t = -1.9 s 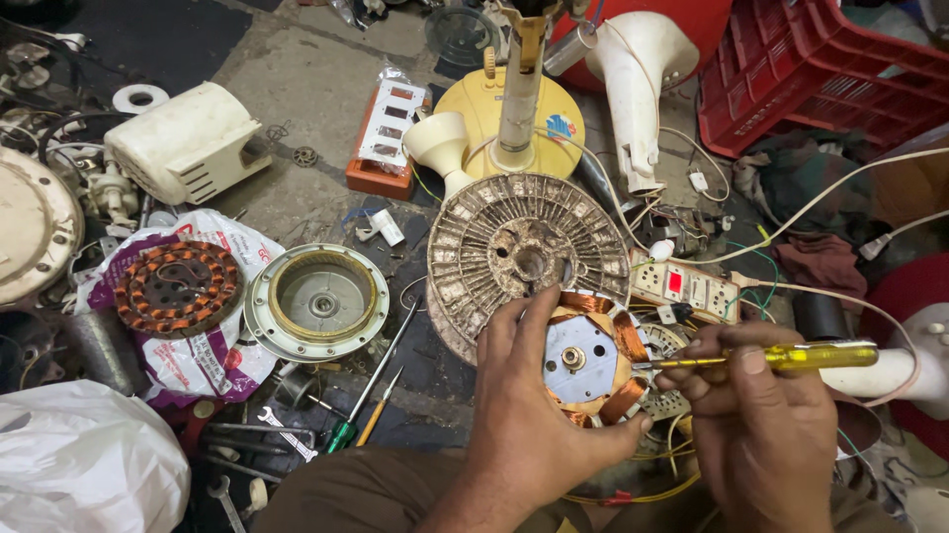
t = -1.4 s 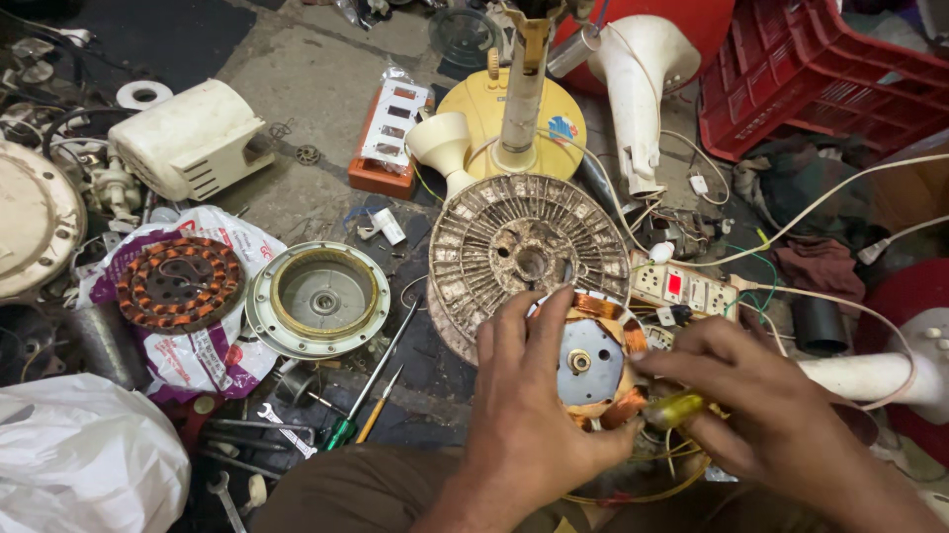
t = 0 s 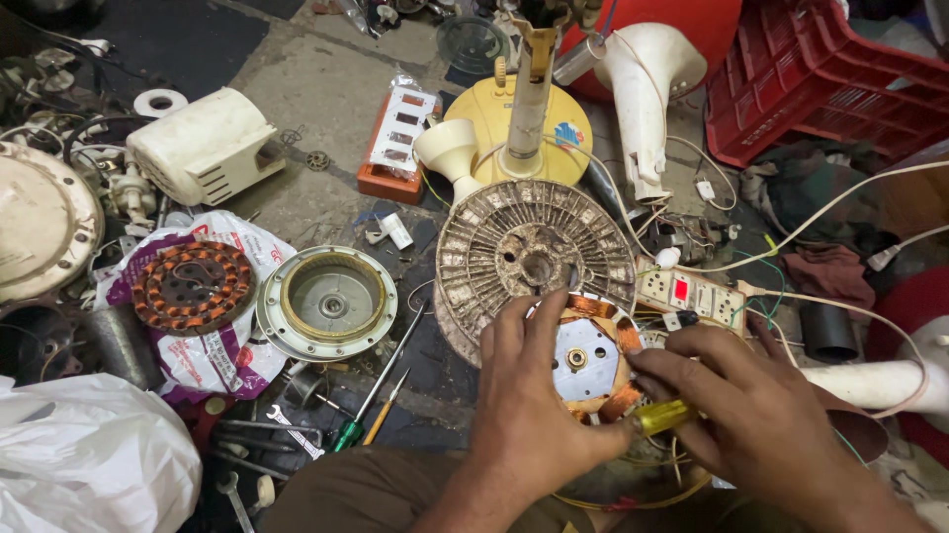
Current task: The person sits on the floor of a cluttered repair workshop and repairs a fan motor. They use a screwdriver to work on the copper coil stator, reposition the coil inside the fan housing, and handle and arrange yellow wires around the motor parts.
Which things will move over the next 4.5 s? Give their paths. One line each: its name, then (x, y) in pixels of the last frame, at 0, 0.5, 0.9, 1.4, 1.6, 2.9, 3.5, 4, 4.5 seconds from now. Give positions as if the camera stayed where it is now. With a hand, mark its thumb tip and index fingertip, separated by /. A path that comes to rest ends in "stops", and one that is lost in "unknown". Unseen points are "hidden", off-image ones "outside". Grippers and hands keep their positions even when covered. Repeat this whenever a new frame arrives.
copper coil stator: (590, 361) (575, 345) (522, 290) (540, 294) (543, 296) (545, 306) stops
yellow-handled tester screwdriver: (660, 416) (702, 424) (630, 358) (598, 346) (610, 345) (571, 476) (699, 342) (673, 313) (719, 298)
long yellow test wires: (645, 503) (645, 503) (645, 503) (645, 503) (645, 503) (580, 511) outside (585, 509) (496, 489)
left hand: (622, 425)/(555, 291) (618, 403)/(536, 283) (566, 307)/(491, 257) (573, 318)/(495, 260) (577, 319)/(492, 261) (529, 442)/(501, 425) (377, 489)/(374, 470) (299, 514)/(297, 456) (14, 462)/(15, 423)
right hand: (672, 411)/(644, 354) (677, 369)/(684, 338) (595, 360)/(591, 326) (567, 356)/(573, 318) (583, 359)/(588, 325) (569, 504)/(562, 478) (693, 363)/(694, 328) (663, 321)/(671, 305) (706, 305)/(722, 288)

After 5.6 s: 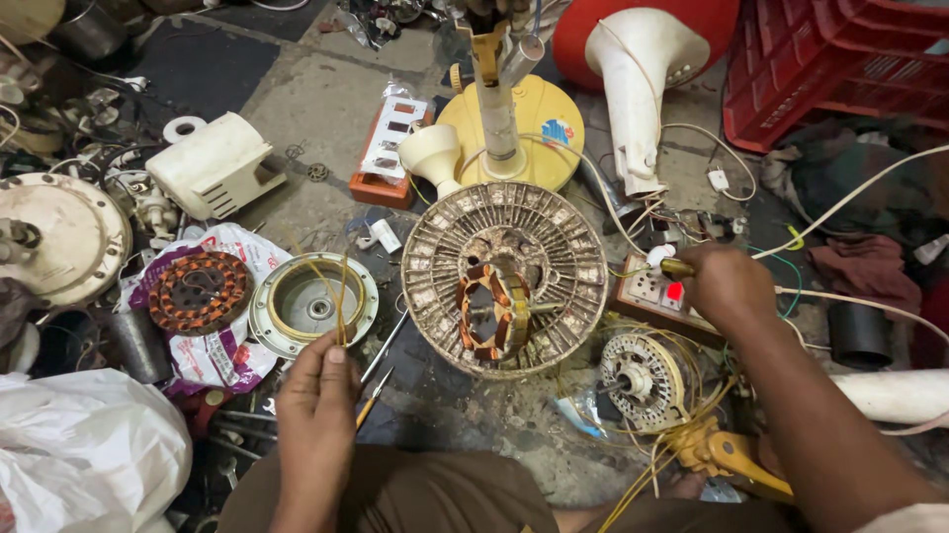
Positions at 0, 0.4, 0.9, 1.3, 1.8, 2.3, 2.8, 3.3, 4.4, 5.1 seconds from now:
yellow-handled tester screwdriver: (678, 268) (647, 279) (555, 447) (621, 426) (720, 391) (715, 394) (710, 394) (704, 394) (698, 398) (681, 394)
long yellow test wires: (630, 496) (627, 493) (637, 489) (498, 483) (545, 452) (546, 453) (547, 455) (546, 461) (548, 477) (548, 473)
left hand: (340, 353)/(351, 335) (320, 350)/(341, 356) (473, 430)/(485, 438) (418, 402)/(421, 388) (440, 397)/(452, 352) (437, 403)/(448, 352) (437, 402)/(447, 353) (440, 393)/(445, 353) (442, 405)/(451, 356) (444, 397)/(452, 357)
right hand: (693, 284)/(681, 261) (664, 285)/(656, 268) (511, 446)/(487, 431) (581, 417)/(576, 405) (680, 376)/(678, 351) (675, 382)/(670, 357) (671, 382)/(669, 364) (669, 382)/(663, 371) (669, 393)/(663, 384) (653, 394)/(649, 382)

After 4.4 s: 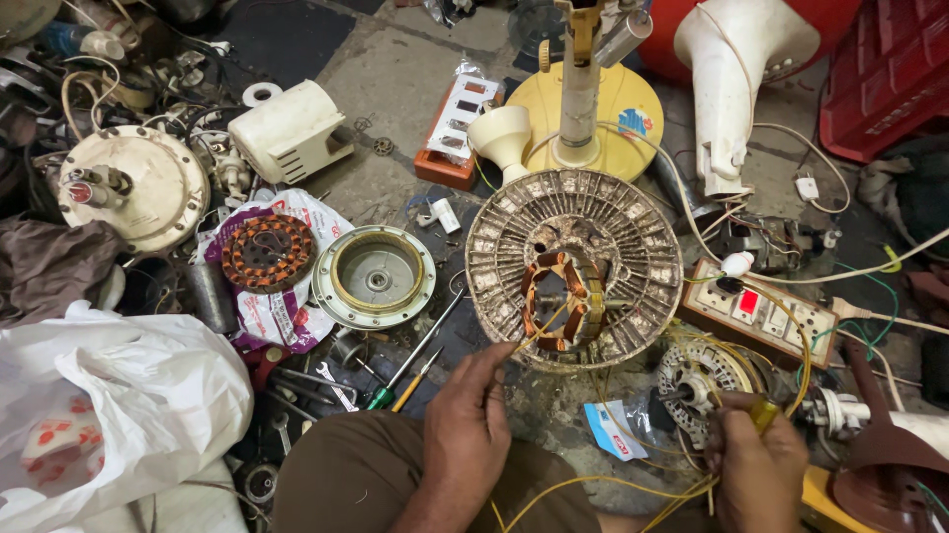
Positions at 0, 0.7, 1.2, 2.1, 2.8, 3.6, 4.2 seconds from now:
yellow-handled tester screwdriver: (761, 419) (742, 413) (732, 412) stops
right hand: (727, 410)/(722, 400) (710, 408)/(706, 395) (701, 407)/(696, 396) (701, 408)/(698, 399) (703, 409)/(699, 401) (703, 402)/(705, 393) (703, 403)/(705, 393)

